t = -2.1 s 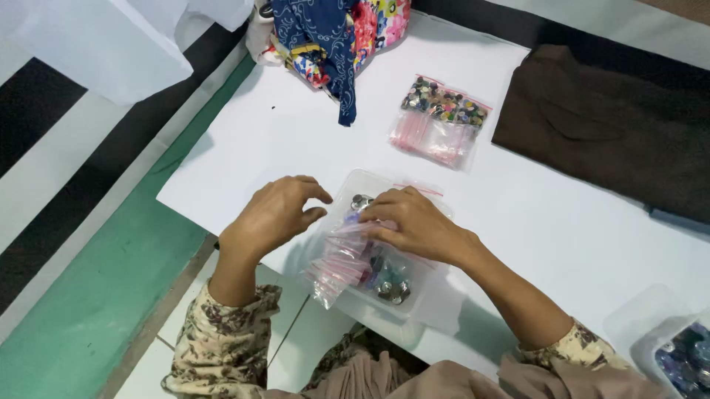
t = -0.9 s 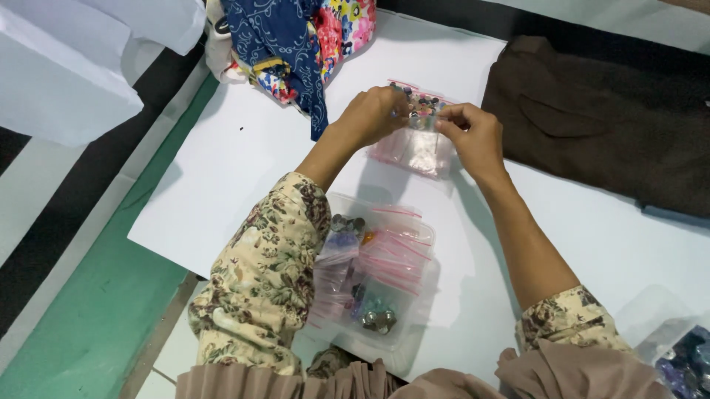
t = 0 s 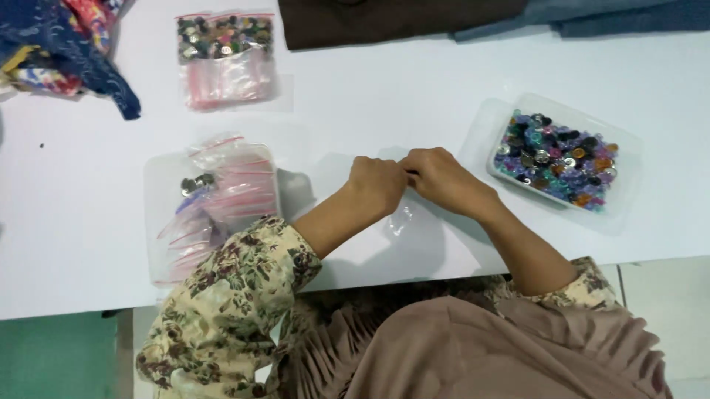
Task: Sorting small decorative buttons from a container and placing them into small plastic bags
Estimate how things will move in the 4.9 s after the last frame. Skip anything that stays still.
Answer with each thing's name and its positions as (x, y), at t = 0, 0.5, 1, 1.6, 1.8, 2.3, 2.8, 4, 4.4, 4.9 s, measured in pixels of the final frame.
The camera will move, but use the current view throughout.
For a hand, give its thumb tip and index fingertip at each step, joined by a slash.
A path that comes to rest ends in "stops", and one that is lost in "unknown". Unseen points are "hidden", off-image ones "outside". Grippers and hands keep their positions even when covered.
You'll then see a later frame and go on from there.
small clear zip bag with red seal: (399, 213) (398, 202) (397, 191) stops
handful of mixed colorful buttons: (555, 157) (555, 157) (563, 158) (565, 163) (567, 162) (582, 149) (583, 152) (553, 166) (566, 155) (570, 160)
left hand: (387, 186)/(388, 187) (505, 169)/(500, 160) (525, 163)/(529, 134) (526, 183)/(527, 133) (534, 185)/(543, 134) (570, 168)/(572, 129) (555, 160)/(581, 134) (550, 182)/(558, 126) (572, 152)/(576, 129) (571, 153)/(602, 119)
right hand: (405, 180)/(401, 182) (565, 155)/(563, 126) (571, 176)/(571, 131) (579, 193)/(578, 140) (572, 187)/(571, 137) (574, 167)/(585, 129) (588, 164)/(590, 138) (566, 177)/(569, 135) (584, 156)/(584, 133) (590, 159)/(592, 139)

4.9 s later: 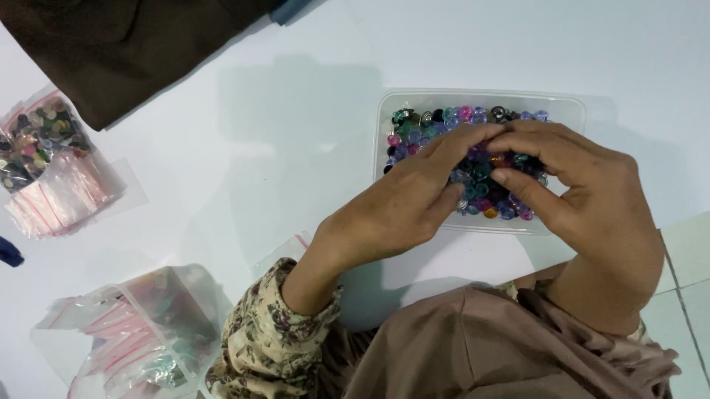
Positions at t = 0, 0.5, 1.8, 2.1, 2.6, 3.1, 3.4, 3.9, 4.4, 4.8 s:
round black button: hidden hidden (439, 171) (319, 209) (278, 205) (280, 212) stops
round black button: hidden hidden (450, 172) (325, 221) (284, 206) (294, 202) stops
round black button: hidden hidden hidden hidden hidden hidden hidden hidden (324, 255) (290, 244)
round black button: hidden hidden hidden hidden hidden hidden hidden hidden (334, 240) (309, 226)
handful of mixed colorful buttons: (484, 166) (469, 164) stops
left hand: (461, 188)/(494, 125) (445, 162)/(467, 148) (437, 183)/(432, 170) (317, 218)/(311, 204) (283, 218)/(270, 209) (378, 200)/(378, 194) (380, 176)/(398, 191) (403, 187)/(402, 184) (316, 272)/(310, 264) (281, 259)/(273, 257)
right hand: (498, 178)/(496, 145) (513, 171)/(503, 154) (462, 181)/(451, 169) (325, 236)/(308, 227) (286, 214)/(277, 211) (405, 198)/(399, 189) (448, 164)/(429, 151) (439, 168)/(424, 152) (315, 267)/(311, 260) (291, 242)/(287, 237)

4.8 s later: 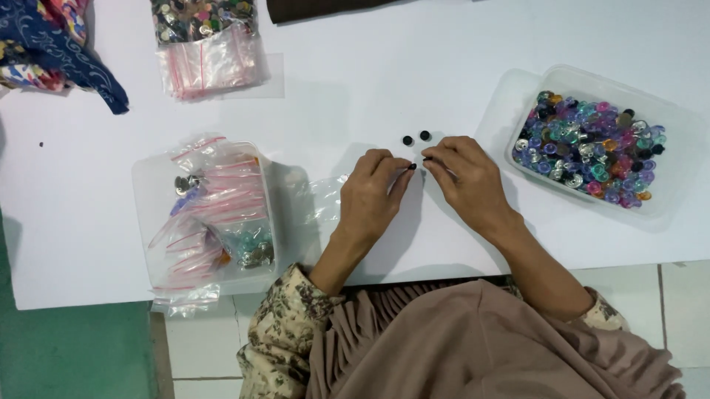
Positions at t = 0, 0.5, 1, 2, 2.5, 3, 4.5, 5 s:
round black button: hidden hidden hidden hidden (520, 145) (417, 184) stops
round black button: hidden hidden hidden (553, 132) (556, 142) (433, 182) (423, 182) (423, 182)
left hand: (409, 170)/(405, 165) (404, 170)/(402, 154) (520, 127)/(524, 123) (518, 122)/(523, 113) (525, 147)/(518, 137) (419, 187)/(412, 180) (563, 181)/(573, 165) (560, 157)/(564, 160)
right hand: (428, 157)/(425, 151) (431, 159)/(426, 147) (547, 124)/(549, 117) (563, 142)/(568, 128) (562, 144)/(574, 136) (435, 184)/(442, 177) (596, 155)/(596, 137) (588, 156)/(589, 136)

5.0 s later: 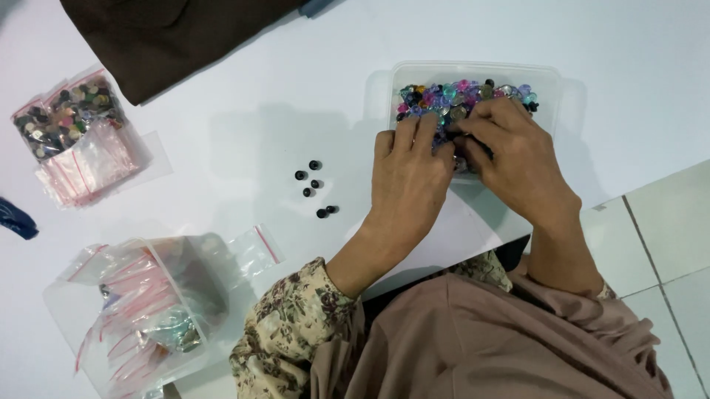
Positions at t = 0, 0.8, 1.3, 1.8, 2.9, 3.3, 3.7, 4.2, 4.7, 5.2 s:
round black button: hidden hidden (398, 138) (282, 149) (286, 155) stops
round black button: hidden hidden (435, 133) (298, 145) stops
left hand: (434, 153)/(439, 155) (433, 143)/(438, 165) (397, 146)/(390, 132) (274, 157)/(271, 152) (297, 199)/(293, 191) (308, 198)/(305, 191) (284, 184)/(284, 182) (335, 189)/(336, 183) (455, 149)/(456, 135) (449, 152)/(441, 146)
right hand: (468, 139)/(459, 120) (479, 137)/(472, 124) (437, 137)/(430, 124) (295, 150)/(286, 144) (300, 187)/(301, 180) (311, 187)/(311, 181) (303, 182)/(301, 179) (445, 164)/(440, 150) (479, 135)/(476, 127) (478, 128)/(482, 117)

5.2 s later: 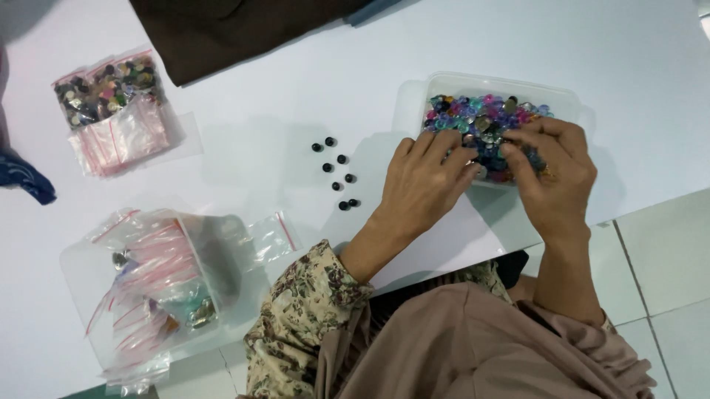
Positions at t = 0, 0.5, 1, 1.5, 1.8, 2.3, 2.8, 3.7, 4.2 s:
round black button: hidden (347, 251) (342, 234) (336, 236) (335, 236) (335, 236) (333, 235) (329, 235) (324, 245)
round black button: hidden (361, 240) (350, 231) (344, 229) stops
left hand: (476, 160)/(469, 154) (349, 254)/(343, 247) (342, 237)/(336, 233) (343, 238)/(335, 229) (343, 240)/(332, 226) (342, 239)/(333, 226) (328, 232)/(328, 225) (327, 239)/(328, 233) (287, 256)/(266, 249)
right hand: (504, 142)/(509, 132) (368, 240)/(363, 231) (359, 229)/(351, 223) (355, 232)/(346, 220) (344, 248)/(337, 210) (349, 245)/(346, 208) (356, 236)/(353, 202) (369, 221)/(359, 205) (359, 230)/(345, 224)

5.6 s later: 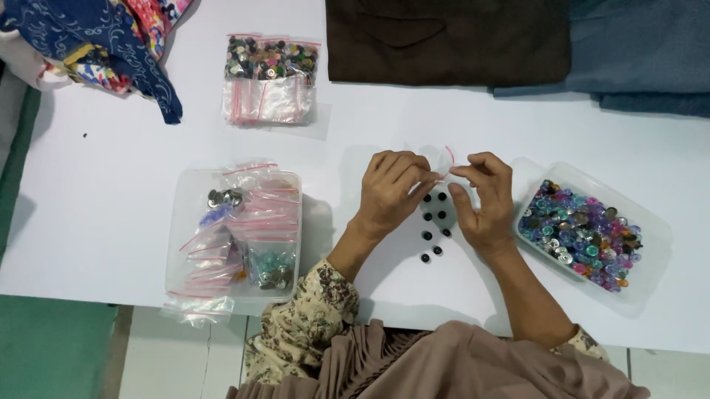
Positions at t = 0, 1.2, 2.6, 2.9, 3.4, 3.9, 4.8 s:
small clear zip bag with red seal: (436, 164) (433, 178) (413, 160) (422, 167) (426, 171) (426, 167) (403, 150)
round black button: hidden hidden hidden (450, 169) (420, 168) hidden hidden
round black button: hidden hidden (445, 178) (460, 171) (460, 178) hidden hidden
left hand: (439, 172)/(432, 176) (438, 189)/(445, 148) (434, 173)/(418, 134) (440, 184)/(431, 143) (445, 188)/(434, 148) (446, 186)/(431, 147) (427, 161)/(397, 125)
right hand: (454, 181)/(454, 168) (446, 186)/(446, 187) (430, 177)/(436, 169) (454, 172)/(454, 160) (450, 174)/(450, 161) (457, 174)/(453, 167) (427, 201)/(423, 200)

